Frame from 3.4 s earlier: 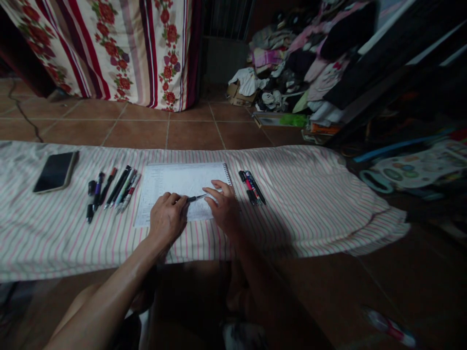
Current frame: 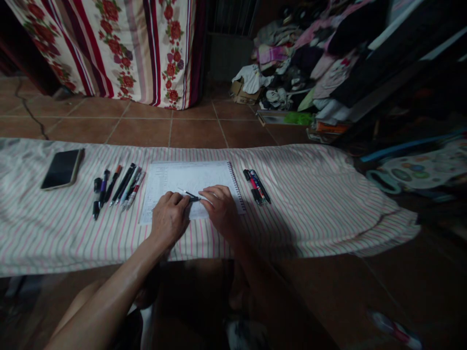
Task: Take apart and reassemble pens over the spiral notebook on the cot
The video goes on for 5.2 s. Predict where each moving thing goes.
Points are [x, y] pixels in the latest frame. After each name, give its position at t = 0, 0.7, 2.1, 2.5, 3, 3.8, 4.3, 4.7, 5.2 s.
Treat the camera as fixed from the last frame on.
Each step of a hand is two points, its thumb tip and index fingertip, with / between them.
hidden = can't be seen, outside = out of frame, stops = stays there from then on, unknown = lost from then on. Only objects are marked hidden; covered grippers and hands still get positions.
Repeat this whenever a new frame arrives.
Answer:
black and clear pen barrel: [190, 200] [190, 202] [197, 201] [195, 201] [191, 201] [182, 203] [180, 203] [174, 201] [174, 201]
black pen grip sleeve: [194, 199] [196, 200] [210, 191] [221, 186] [221, 190] [221, 190] [220, 190] [220, 191] hidden
left hand: [190, 204]/[191, 200] [192, 205]/[191, 199] [192, 205]/[197, 199] [190, 204]/[194, 198] [189, 205]/[191, 200] [180, 206]/[183, 197] [176, 207]/[179, 197] [146, 197]/[148, 192] [127, 196]/[127, 191]
right hand: [202, 199]/[198, 194] [203, 198]/[199, 199] [215, 190]/[215, 185] [225, 190]/[225, 186] [225, 194]/[222, 190] [222, 196]/[221, 188] [219, 193]/[217, 189] [218, 189]/[214, 187] [217, 188]/[214, 187]

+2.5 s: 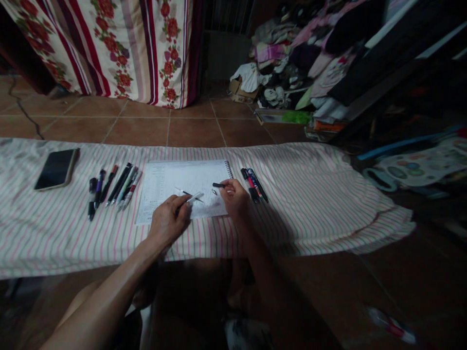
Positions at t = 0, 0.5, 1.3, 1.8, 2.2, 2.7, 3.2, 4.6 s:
black and clear pen barrel: [192, 200] [188, 200] [179, 203] [177, 202] [171, 200] stops
left hand: [187, 203]/[191, 197] [186, 204]/[188, 199] [176, 205]/[180, 197] [172, 207]/[175, 197] [142, 196]/[144, 192] [122, 196]/[123, 191] [128, 195]/[113, 181] [124, 191]/[118, 178]
right hand: [223, 189]/[222, 185] [222, 194]/[220, 189] [220, 195]/[218, 187] [216, 192]/[215, 188] stops

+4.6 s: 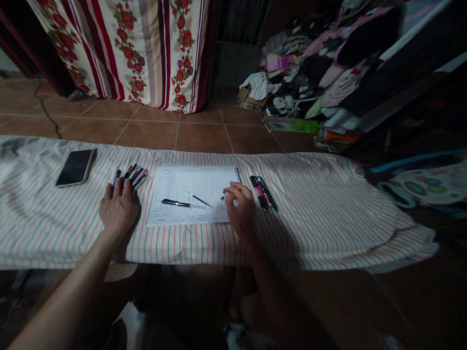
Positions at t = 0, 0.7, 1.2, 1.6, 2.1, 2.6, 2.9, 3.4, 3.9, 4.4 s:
black and clear pen barrel: [180, 204] [180, 204] [180, 204] [184, 204] [187, 197] [189, 194] [191, 195] [192, 195] stops
thin ink refill: [199, 199] [199, 199] [200, 200] [200, 199] [207, 191] [217, 187] [223, 185] [222, 189] [221, 192] [218, 194]
bunch of assorted pens: [128, 180] [129, 181] [125, 189] stops
left hand: [137, 192]/[132, 180] [146, 190]/[145, 183] [189, 210]/[193, 205] [187, 204]/[190, 203] [183, 200]/[184, 197] [184, 198]/[186, 193] [185, 199]/[188, 193] [187, 200]/[191, 194] [186, 202]/[192, 195] [189, 203]/[194, 196]
right hand: [229, 193]/[224, 191] [233, 194]/[227, 190] [208, 201]/[207, 200] [207, 203]/[206, 204] [217, 195]/[214, 195] [227, 190]/[224, 187] [234, 188]/[234, 186] [233, 190]/[233, 188] [233, 191]/[232, 190] [229, 194]/[229, 192]

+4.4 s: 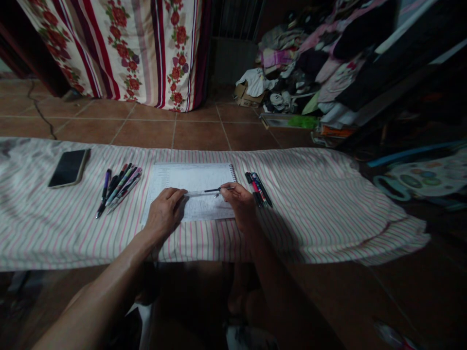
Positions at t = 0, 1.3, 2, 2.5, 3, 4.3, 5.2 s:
thin ink refill: [211, 191] [199, 190] stops
right hand: [222, 190]/[222, 188] [227, 190]/[224, 186] [227, 192]/[222, 190] [224, 195]/[218, 189] [221, 196]/[215, 190] [219, 197]/[212, 195] [222, 198]/[223, 187]

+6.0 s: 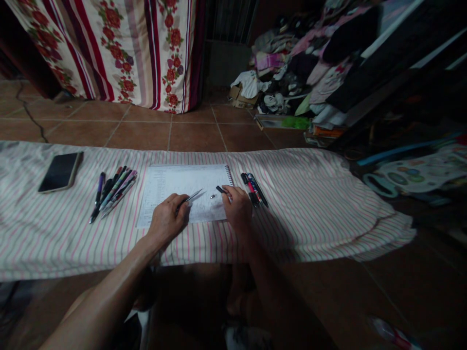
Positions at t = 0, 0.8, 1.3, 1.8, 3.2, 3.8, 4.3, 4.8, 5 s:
black and clear pen barrel: [189, 198] [192, 200] [194, 201] [199, 203] [200, 203] [201, 204] [198, 204] stops
thin ink refill: [196, 193] [198, 195] [200, 197] [206, 199] [203, 201] [203, 202] hidden hidden hidden
black pen grip sleeve: [220, 190] [220, 187] [219, 190] [218, 191] [212, 195] [210, 197] [207, 199] [204, 201] [203, 202]
left hand: [188, 203]/[190, 199] [190, 204]/[192, 200] [191, 205]/[194, 202] [196, 208]/[198, 205] [196, 209]/[199, 206] [196, 210]/[199, 206] [197, 209]/[199, 203] [198, 209]/[198, 209] [199, 208]/[198, 207]
right hand: [225, 194]/[221, 187] [226, 188]/[225, 185] [223, 190]/[224, 181] [223, 190]/[224, 180] [216, 193]/[215, 185] [214, 194]/[213, 186] [211, 197]/[210, 189] [209, 200]/[209, 190] [206, 201]/[208, 190]

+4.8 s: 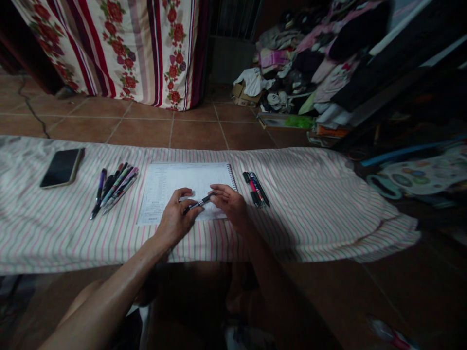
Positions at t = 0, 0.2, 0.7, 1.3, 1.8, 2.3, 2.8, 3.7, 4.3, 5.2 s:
black pen grip sleeve: [206, 199] [204, 200] [204, 198] [204, 199] [207, 197] [210, 193] [210, 192] [208, 190] [206, 187] [202, 189]
left hand: [200, 207]/[199, 207] [200, 206]/[199, 205] [200, 206]/[198, 206] [201, 206]/[198, 208] [202, 204]/[200, 207] [200, 206]/[208, 203] [200, 205]/[207, 204] [200, 205]/[204, 205] [197, 203]/[201, 203] [192, 204]/[196, 202]
right hand: [211, 198]/[210, 189] [207, 200]/[209, 188] [208, 199]/[206, 193] [206, 199]/[207, 197] [207, 198]/[204, 194] [209, 196]/[206, 187] [208, 195]/[207, 192] [207, 195]/[204, 190] [214, 189]/[211, 185] [215, 197]/[209, 191]

